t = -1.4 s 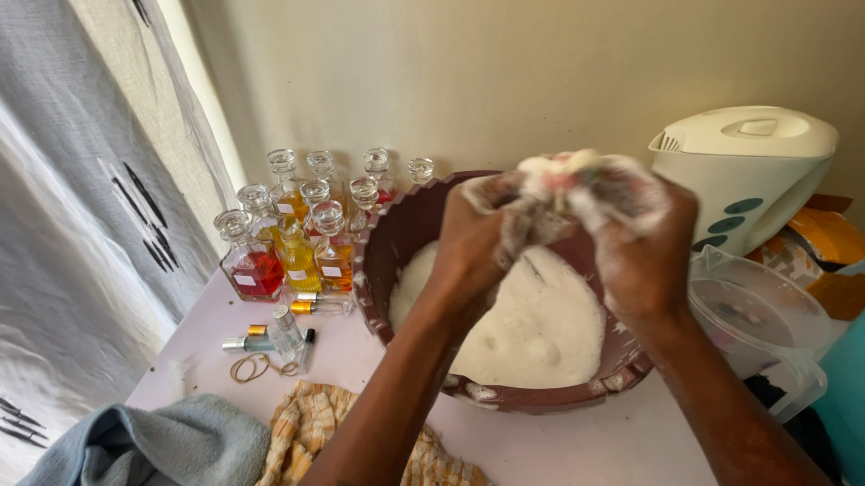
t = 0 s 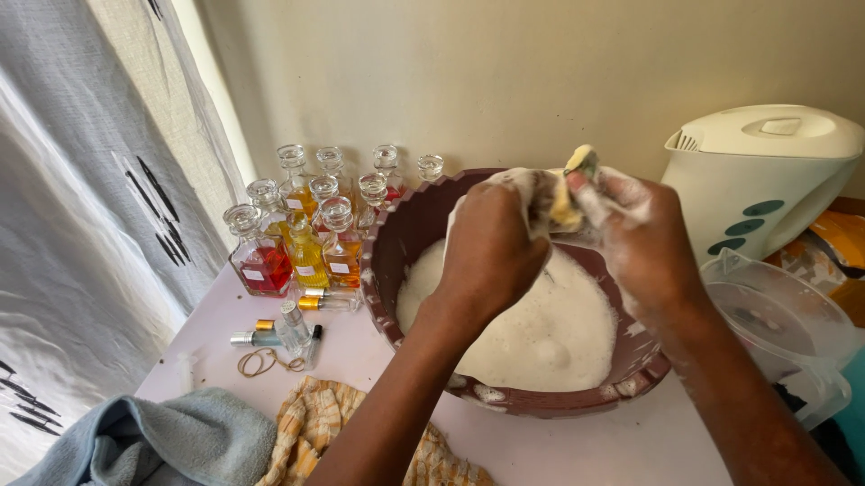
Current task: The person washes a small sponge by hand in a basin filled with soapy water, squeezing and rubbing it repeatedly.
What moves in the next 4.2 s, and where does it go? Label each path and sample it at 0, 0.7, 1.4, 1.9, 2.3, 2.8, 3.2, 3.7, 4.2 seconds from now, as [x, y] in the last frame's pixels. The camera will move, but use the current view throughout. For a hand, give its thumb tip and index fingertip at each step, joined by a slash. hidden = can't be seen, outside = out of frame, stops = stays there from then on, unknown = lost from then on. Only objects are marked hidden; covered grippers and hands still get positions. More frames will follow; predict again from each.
small yellow and green sponge: [570, 192] [542, 194] [574, 215] [562, 194] [569, 210] [574, 163] [576, 170] [567, 178] [568, 182]
left hand: [538, 224]/[539, 216] [519, 198]/[525, 186] [540, 214]/[548, 180] [545, 212]/[562, 191] [541, 220]/[554, 206] [547, 172]/[540, 173] [557, 185]/[561, 183] [556, 179]/[560, 181] [547, 171]/[559, 192]
right hand: [554, 175]/[548, 184] [552, 201]/[558, 196] [587, 179]/[551, 211] [578, 161]/[555, 199] [574, 166]/[559, 227] [580, 158]/[577, 159] [579, 172]/[577, 166] [575, 175]/[573, 172] [574, 175]/[560, 168]

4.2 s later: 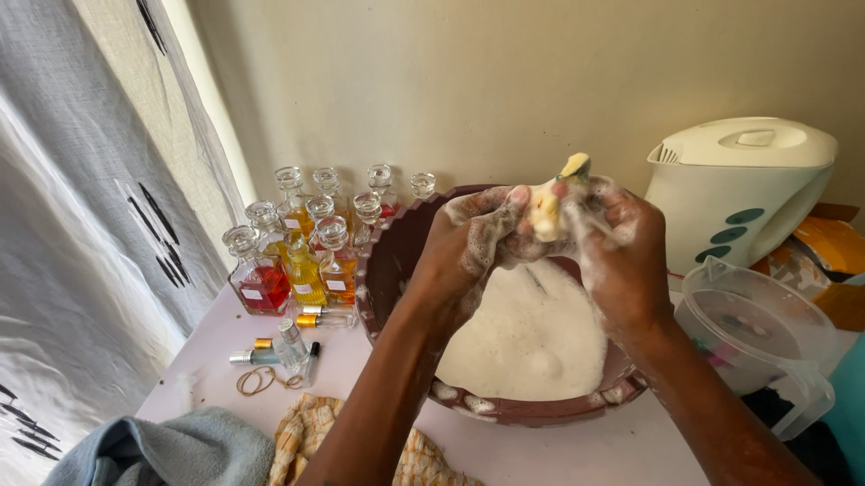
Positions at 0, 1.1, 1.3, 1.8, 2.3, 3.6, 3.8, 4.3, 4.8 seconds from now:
small yellow and green sponge: [554, 201] [561, 197] [542, 208] [525, 216] [514, 207] [522, 247] [532, 255] [560, 220] [537, 228]
left hand: [533, 191]/[546, 211] [547, 205]/[522, 152] [532, 219]/[517, 153] [494, 226]/[525, 160] [488, 221]/[500, 164] [497, 223]/[505, 194] [504, 222]/[510, 196] [526, 226]/[526, 226] [532, 197]/[542, 197]
right hand: [560, 194]/[547, 188] [543, 220]/[544, 184] [528, 239]/[521, 186] [531, 236]/[528, 203] [521, 240]/[538, 194] [512, 269]/[519, 228] [525, 265]/[517, 243] [554, 211]/[565, 184] [555, 234]/[547, 201]

